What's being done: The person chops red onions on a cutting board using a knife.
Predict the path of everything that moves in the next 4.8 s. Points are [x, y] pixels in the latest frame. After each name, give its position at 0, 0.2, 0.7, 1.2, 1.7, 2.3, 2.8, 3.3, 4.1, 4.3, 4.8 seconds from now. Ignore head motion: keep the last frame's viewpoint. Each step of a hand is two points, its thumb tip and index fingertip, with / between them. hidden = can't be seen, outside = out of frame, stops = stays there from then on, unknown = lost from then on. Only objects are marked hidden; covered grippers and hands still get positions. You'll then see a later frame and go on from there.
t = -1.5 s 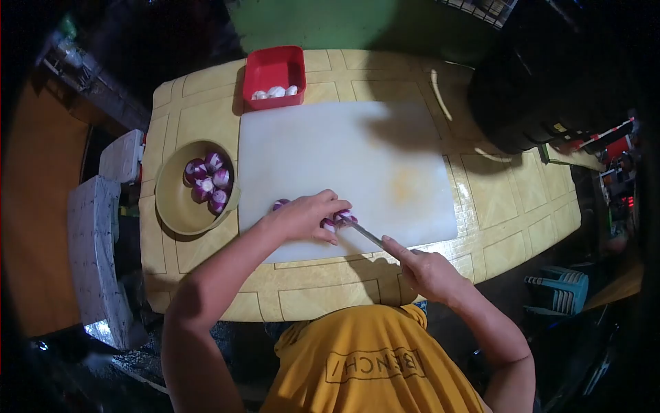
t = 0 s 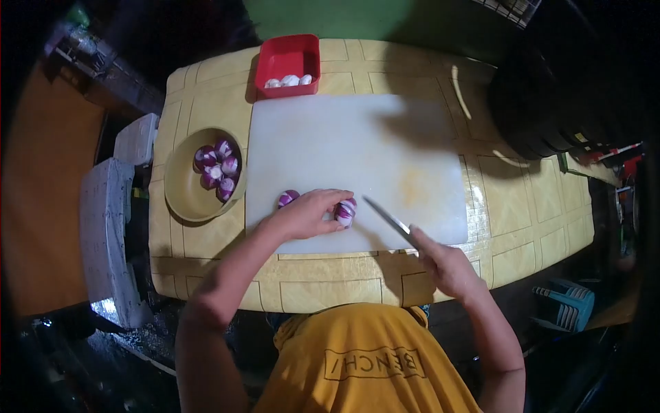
kitchen knife with black handle: [398, 226] [381, 237] [372, 236] [376, 234] [403, 201] [382, 236] [381, 235] [401, 235] [405, 192] [384, 171] [370, 210]
peeled red onion half: [344, 212] [346, 212] [344, 212] [347, 213] [345, 208] [344, 210] [347, 215] [350, 207] [346, 206] [348, 203] [335, 201]
left hand: [341, 228]/[350, 196] [340, 226]/[353, 200] [337, 224]/[344, 211] [337, 222]/[347, 207] [344, 233]/[344, 216] [337, 223]/[347, 192] [338, 224]/[348, 212] [345, 223]/[354, 204] [346, 217]/[349, 198] [346, 210]/[348, 193] [339, 207]/[335, 197]
right hand: [423, 257]/[411, 226] [416, 267]/[394, 238] [406, 267]/[384, 235] [410, 266]/[391, 233] [394, 236]/[405, 218] [413, 258]/[403, 239] [411, 257]/[396, 235] [427, 259]/[414, 240] [401, 223]/[411, 200] [386, 202]/[393, 176] [392, 240]/[388, 211]

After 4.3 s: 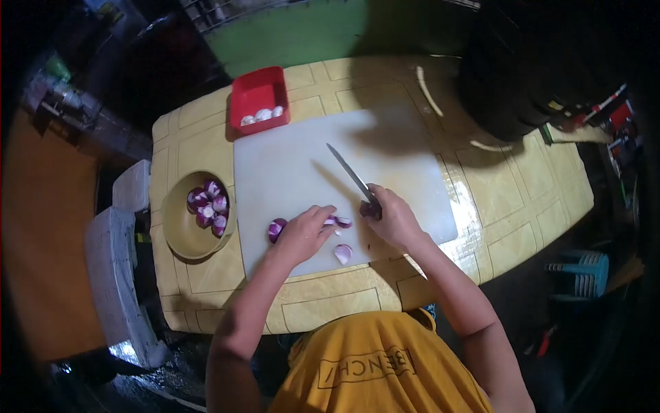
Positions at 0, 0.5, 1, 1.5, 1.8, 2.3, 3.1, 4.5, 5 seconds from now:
kitchen knife with black handle: [361, 185] [352, 225] [340, 228] [339, 228] [336, 228] [348, 206] [385, 208] stops
peeled red onion half: [332, 222] [319, 222] [323, 219] [325, 218] [324, 218] [325, 215] [351, 204] [350, 197] [359, 193]
left hand: [330, 228]/[330, 212] [323, 226]/[318, 218] [324, 226]/[319, 220] [321, 229]/[316, 226] [322, 230]/[316, 227] [321, 223]/[314, 219] [353, 200]/[353, 188] [350, 204]/[336, 199] [353, 200]/[353, 187]
right hand: [368, 214]/[371, 189] [378, 249]/[369, 223] [371, 260]/[352, 224] [375, 265]/[350, 226] [374, 265]/[348, 226] [371, 232]/[354, 197] [400, 233]/[392, 202] stops

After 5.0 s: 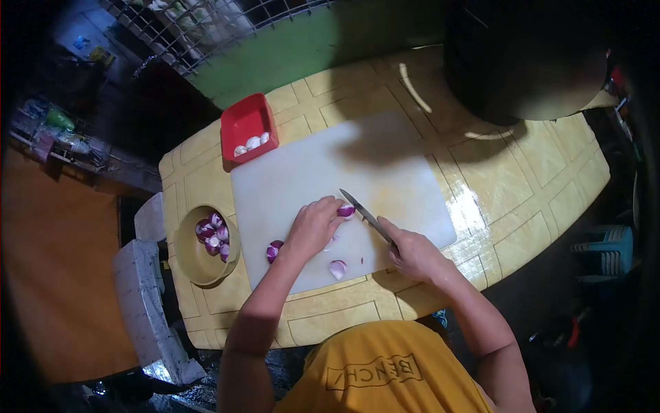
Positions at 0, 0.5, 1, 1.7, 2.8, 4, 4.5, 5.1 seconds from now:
kitchen knife with black handle: [373, 221] [366, 218] [361, 222] [353, 221] [348, 220] [320, 255] [341, 232] [359, 217]
peeled red onion half: [345, 210] [344, 211] [347, 212] [343, 209] [350, 212] [315, 243] [327, 217] [347, 195]
left hand: [340, 218]/[340, 205] [346, 220]/[342, 206] [343, 219]/[341, 208] [336, 220]/[337, 212] [337, 224]/[332, 222] [339, 281]/[324, 266] [329, 262]/[323, 250] [356, 239]/[341, 229]
right hand: [392, 250]/[380, 218] [391, 253]/[379, 220] [390, 263]/[374, 224] [377, 263]/[364, 222] [368, 263]/[364, 224] [346, 273]/[327, 248] [365, 245]/[341, 224] [375, 231]/[362, 200]

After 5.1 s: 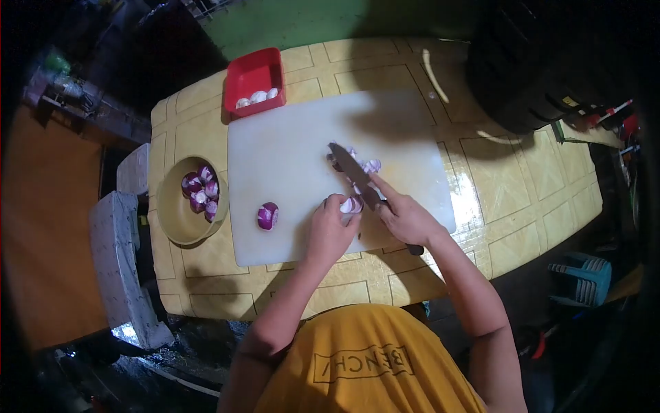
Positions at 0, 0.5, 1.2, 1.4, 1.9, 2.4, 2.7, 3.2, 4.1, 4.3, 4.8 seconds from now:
kitchen knife with black handle: [366, 190] [365, 180] [342, 194] [337, 200] [335, 201] [346, 172] [363, 176] [397, 195] [368, 188] [367, 202] [369, 210]
peeled red onion half: [268, 216] [268, 216] [268, 216] [268, 216] [268, 216] [268, 216] [268, 216] [267, 216] [266, 215] [301, 204] [305, 197]
left hand: [358, 214]/[343, 200] [331, 208]/[321, 191] [326, 201]/[323, 195] [322, 202]/[320, 196] [318, 201]/[314, 192] [328, 188]/[324, 185] [355, 202]/[371, 168] [363, 222]/[357, 163] [268, 219]/[258, 210] [305, 214]/[296, 199] [310, 202]/[298, 189]
right hand: [381, 208]/[372, 173] [384, 207]/[366, 176] [367, 227]/[350, 189] [363, 229]/[343, 193] [362, 232]/[342, 193] [364, 192]/[352, 161] [391, 194]/[391, 178] [407, 215]/[395, 204] [385, 208]/[381, 193] [379, 226]/[380, 204] [388, 228]/[384, 217]

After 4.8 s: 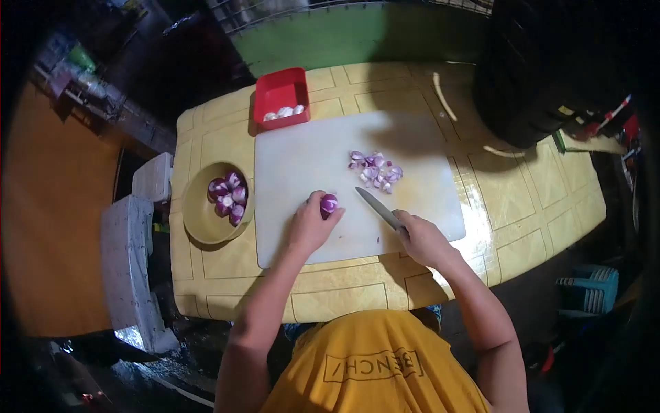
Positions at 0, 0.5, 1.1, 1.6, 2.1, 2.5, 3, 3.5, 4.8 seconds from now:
kitchen knife with black handle: [388, 216] [385, 220] [371, 218] [364, 224] [389, 222] [371, 221] [361, 219] [361, 222] [356, 230]
left hand: [334, 208]/[322, 196] [339, 218]/[336, 201] [342, 215]/[343, 195] [331, 221]/[338, 213] [337, 217]/[341, 210] [335, 226]/[341, 202] stops
right hand: [405, 232]/[401, 222] [400, 243]/[394, 216] [391, 240]/[373, 208] [368, 235]/[365, 227] [393, 248]/[382, 223] [395, 245]/[374, 214] [386, 238]/[366, 211] [390, 244]/[364, 215] [386, 252]/[361, 221]

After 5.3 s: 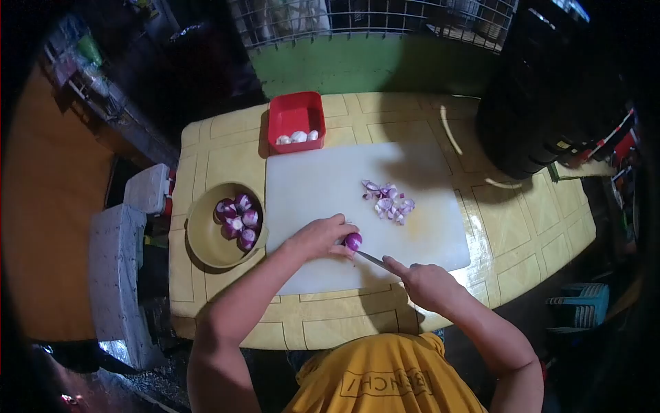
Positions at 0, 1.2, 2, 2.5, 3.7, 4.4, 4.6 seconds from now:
kitchen knife with black handle: [384, 265] [415, 259] [369, 249] [367, 252] [406, 231] [395, 245] [388, 247]
peeled red onion half: [353, 242] [355, 242] [361, 245] [361, 244] [407, 213] stops
whole peeled red onion: [226, 210] [226, 210] [226, 210] [226, 210] [229, 212] [365, 262] [364, 261]
left hand: [349, 257]/[356, 232] [365, 255]/[351, 228] [359, 259]/[356, 239] [355, 260]/[352, 243] [241, 219]/[222, 202] [369, 278]/[352, 249] [362, 270]/[343, 241]
right hand: [410, 282]/[386, 255] [426, 284]/[417, 262] [392, 283]/[380, 249] [392, 287]/[376, 250] [418, 250]/[405, 224] [422, 272]/[403, 242] [409, 277]/[396, 244]

